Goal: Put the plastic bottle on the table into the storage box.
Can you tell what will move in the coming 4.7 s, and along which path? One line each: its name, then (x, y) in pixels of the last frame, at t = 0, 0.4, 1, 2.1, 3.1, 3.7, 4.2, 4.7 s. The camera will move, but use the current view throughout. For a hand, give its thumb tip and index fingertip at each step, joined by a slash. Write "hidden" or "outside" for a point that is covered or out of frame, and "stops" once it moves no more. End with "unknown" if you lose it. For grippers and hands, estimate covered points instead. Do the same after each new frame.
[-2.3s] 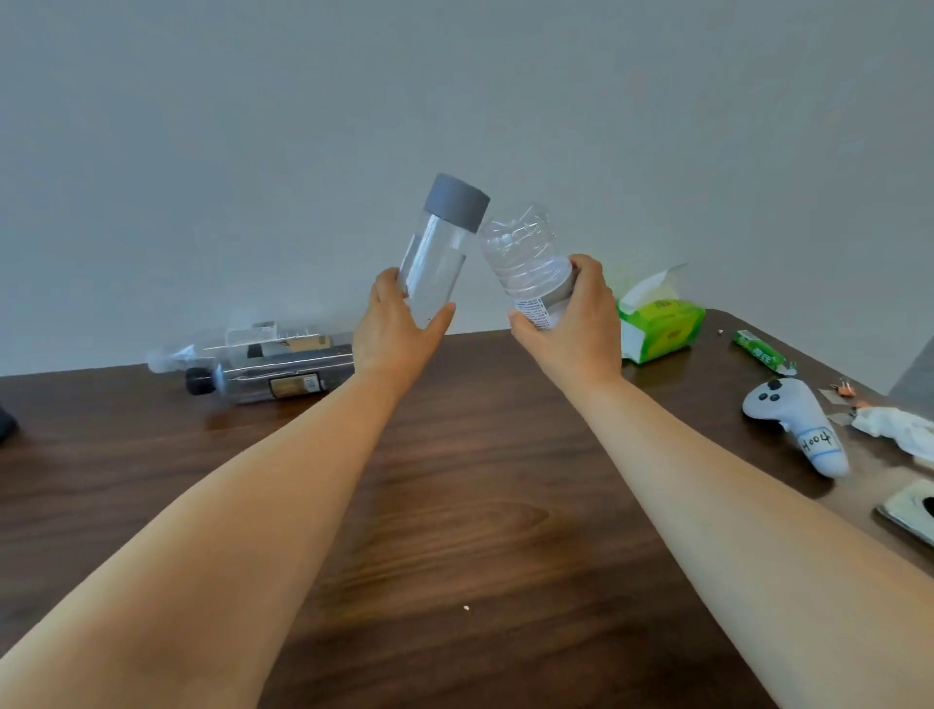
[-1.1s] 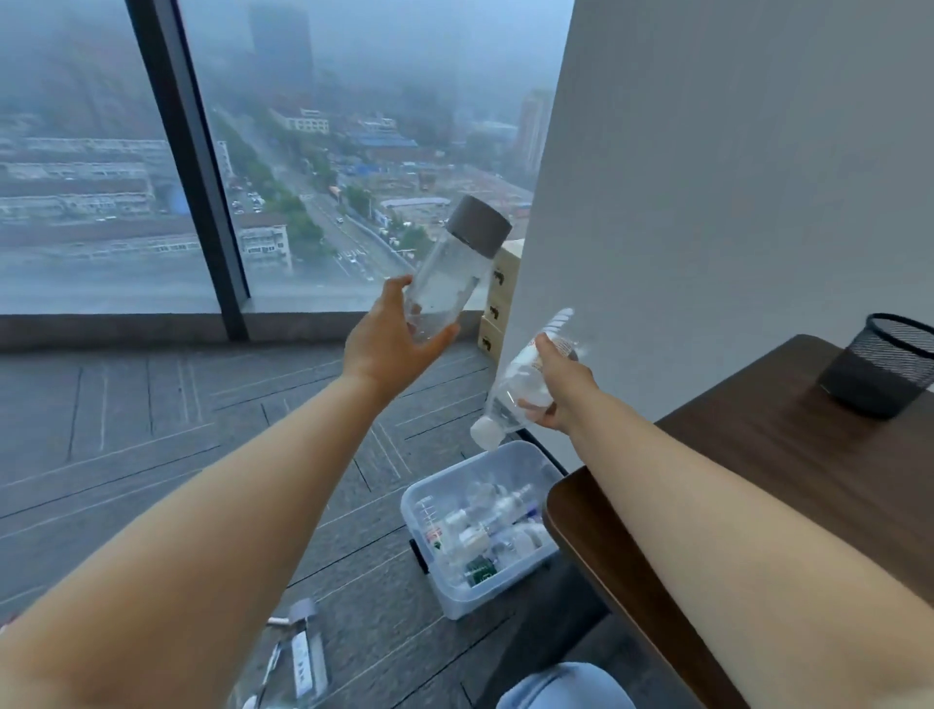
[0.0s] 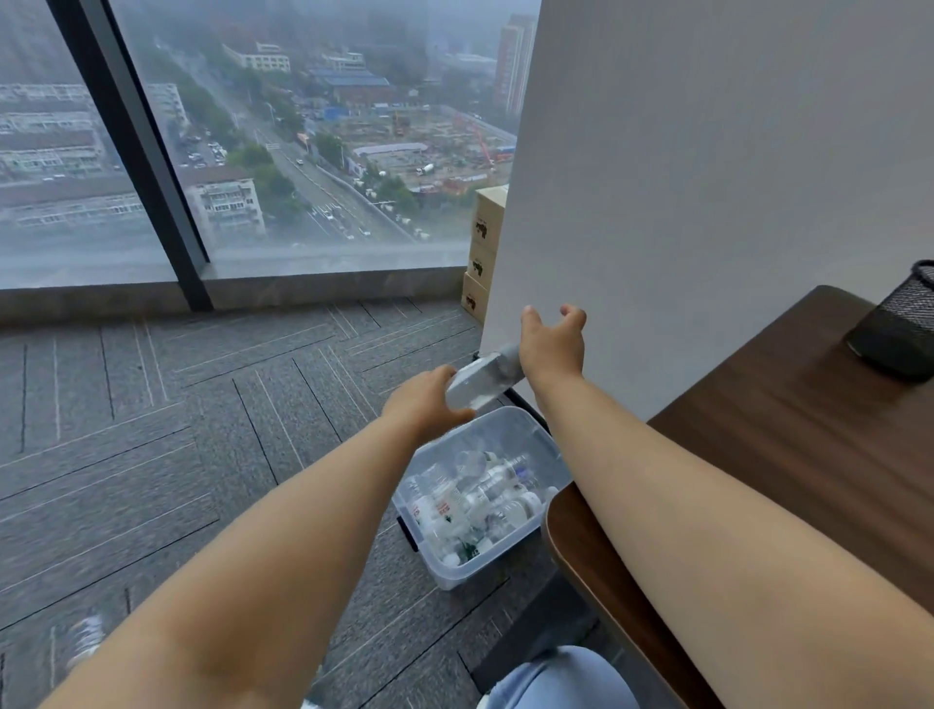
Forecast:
tinted bottle with gold label and black cap: outside outside outside outside outside outside (898, 181) (513, 169)
clear water bottle with white label: outside outside outside outside outside outside outside (617, 278)
left hand: (477, 409)/(454, 367) (456, 359)/(441, 329) (501, 315)/(505, 326) outside outside outside outside/(894, 195) (518, 274)/(439, 190)
right hand: (534, 306)/(563, 307) (550, 296)/(568, 296) (613, 285)/(613, 279) outside outside outside outside (593, 276)/(621, 294)

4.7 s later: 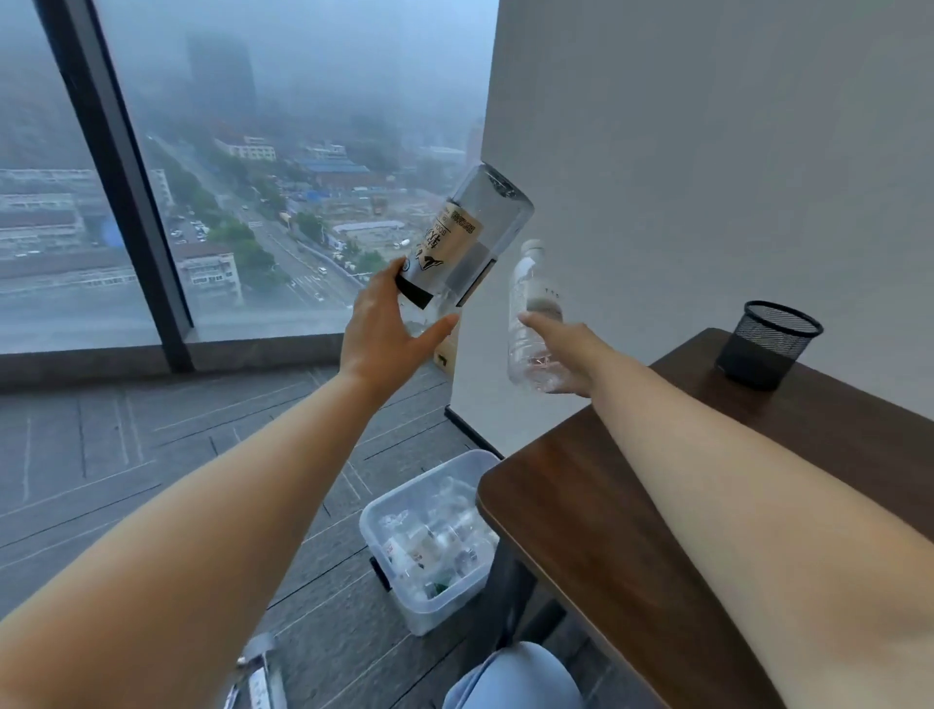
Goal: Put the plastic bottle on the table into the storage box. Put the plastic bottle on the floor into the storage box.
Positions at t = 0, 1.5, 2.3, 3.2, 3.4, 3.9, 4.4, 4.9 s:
tinted bottle with gold label and black cap: (461, 243) (448, 503) stops
clear water bottle with white label: (537, 319) (503, 488) hidden hidden hidden hidden hidden hidden
left hand: (454, 311)/(400, 256) (425, 422)/(407, 386) (282, 425)/(284, 431) outside outside outside outside outside
right hand: (513, 315)/(542, 331) (479, 339)/(502, 335) (353, 412)/(352, 415) outside outside outside (219, 678)/(214, 687) (261, 661)/(255, 671)

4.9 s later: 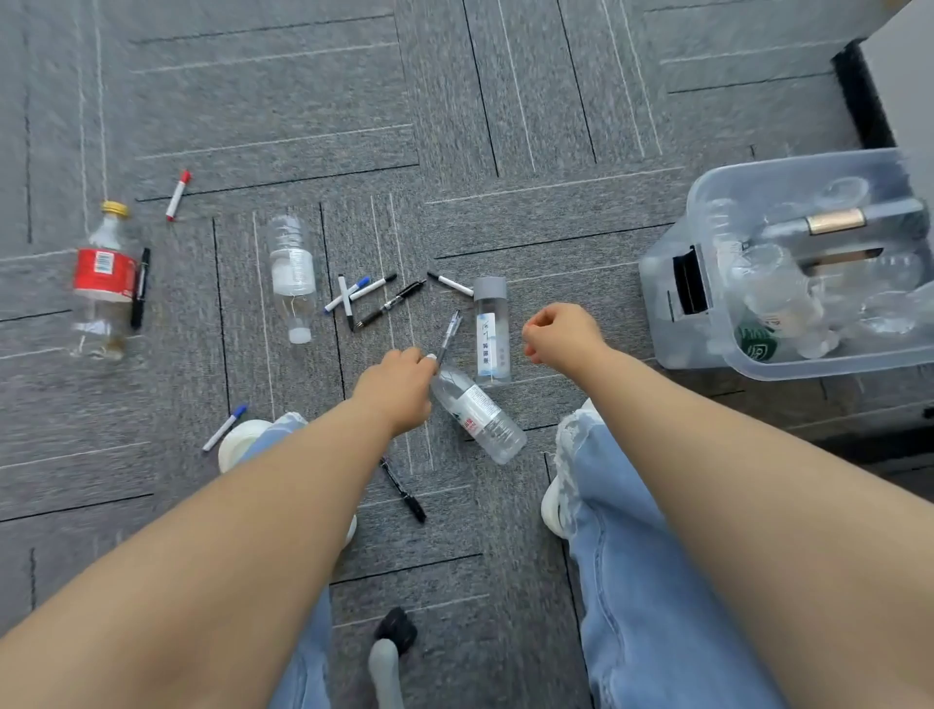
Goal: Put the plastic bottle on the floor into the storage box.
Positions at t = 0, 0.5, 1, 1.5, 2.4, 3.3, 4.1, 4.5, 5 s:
water bottle with red and white label: (476, 412) (479, 416) (476, 418) (409, 264) (454, 157) (716, 172) outside stops
slim bottle with grey cap and blue-white label: (492, 332) (492, 332) (492, 332) (492, 332) (575, 260) (818, 258) (818, 258) hidden hidden
left hand: (426, 391)/(430, 366) (458, 409)/(492, 379) (466, 416)/(487, 387) (431, 271)/(391, 248) (511, 170)/(440, 134) (861, 160)/(764, 113) (751, 144)/(691, 139) (674, 182)/(638, 178) (295, 247)/(305, 256)
right hand: (531, 329)/(524, 338) (516, 321)/(509, 325) (523, 314)/(512, 316) (504, 328)/(518, 320) (574, 272)/(590, 262) outside/(883, 264) (911, 189)/(869, 219) (753, 242)/(738, 246) (451, 259)/(443, 263)

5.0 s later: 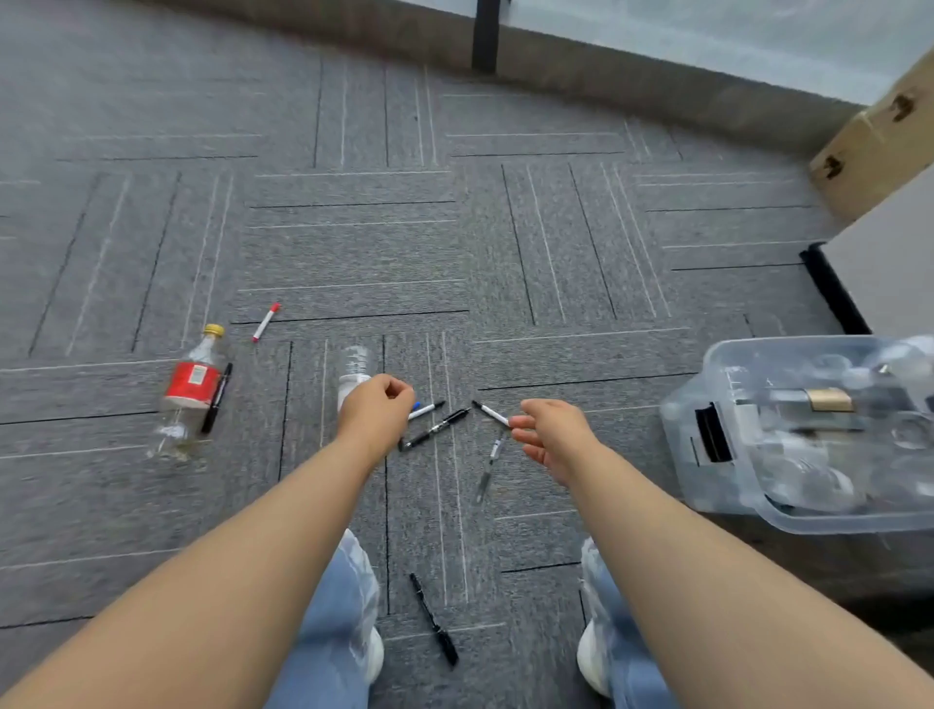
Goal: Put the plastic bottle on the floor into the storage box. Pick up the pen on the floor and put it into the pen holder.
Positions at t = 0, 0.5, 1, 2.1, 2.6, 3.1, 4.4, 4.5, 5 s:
small clear bottle with white label: (353, 380) (353, 380) (353, 380) (284, 377) (351, 360) (700, 350) (824, 443) (824, 443) hidden
cola bottle with red label and yellow cap: (190, 392) (190, 392) (190, 392) (190, 392) (211, 356) (535, 249) (872, 394) stops
left hand: (406, 392)/(413, 400) (139, 433)/(151, 436) (226, 438)/(232, 434) (195, 439)/(139, 413) (234, 403)/(195, 408) (568, 321)/(516, 302) (768, 386)/(750, 373) (733, 396)/(722, 389) (467, 447)/(472, 450)
right hand: (525, 408)/(518, 411) (298, 407)/(295, 408) (340, 418)/(357, 408) (270, 389)/(301, 378) (335, 365)/(368, 359) (689, 371)/(716, 360) outside (894, 450)/(882, 435) (619, 448)/(613, 443)

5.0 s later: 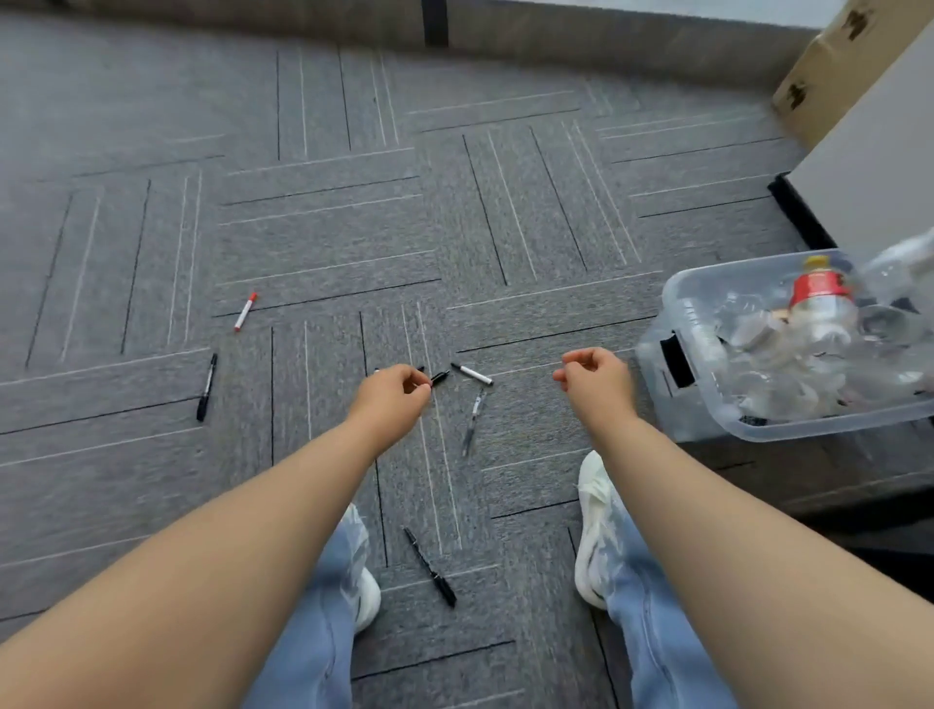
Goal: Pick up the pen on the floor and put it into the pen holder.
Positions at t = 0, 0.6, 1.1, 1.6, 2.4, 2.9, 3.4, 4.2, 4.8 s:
black marker pen: (430, 567) (430, 567) (427, 558) (405, 479) (399, 444) (395, 453) (389, 444) (479, 385) (462, 379)
white marker with blue cap: (270, 509) (270, 509) (270, 509) (270, 509) (270, 509) (286, 514) (278, 475) (419, 389) (396, 380)
bunch of black and blue pens: (430, 377) (430, 377) (430, 377) (430, 377) (430, 377) (430, 377) (430, 377) (398, 379) (399, 372)
clear gel pen: (473, 422) (473, 422) (473, 422) (473, 422) (473, 422) (473, 422) (473, 422) (481, 392) (465, 366)
left hand: (424, 384)/(430, 388) (328, 501)/(338, 502) (324, 484)/(335, 484) (268, 503)/(278, 502) (278, 519)/(267, 486) (281, 522)/(279, 525) (277, 471)/(278, 488) (423, 390)/(420, 382) (393, 378)/(390, 377)
right hand: (569, 369)/(560, 363) (417, 544)/(413, 544) (432, 561)/(438, 549) (392, 478)/(399, 475) (388, 444)/(392, 446) (383, 454)/(386, 452) (378, 448)/(379, 449) (475, 403)/(480, 402) (468, 383)/(472, 378)

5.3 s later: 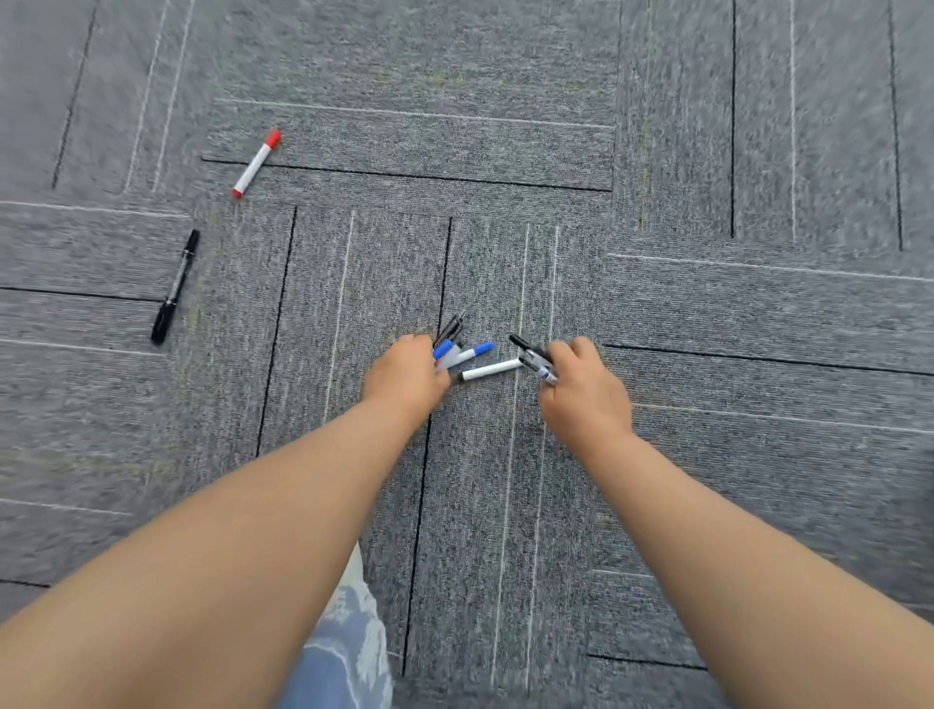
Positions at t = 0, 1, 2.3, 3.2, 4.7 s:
black marker pen: (533, 352) (453, 275) (225, 174) hidden hidden
white marker with blue cap: (442, 355) (334, 289) (125, 223) hidden hidden
bunch of black and blue pens: (448, 345) (370, 307) (193, 255) hidden hidden
clear gel pen: (541, 370) (459, 282) (226, 177) hidden hidden
black marker pen: (175, 287) (175, 287) (177, 257) hidden hidden
left hand: (442, 363)/(427, 357) (368, 317)/(349, 322) (189, 273)/(172, 272) unknown
right hand: (549, 374)/(545, 360) (440, 285)/(462, 290) (240, 185)/(251, 171) unknown

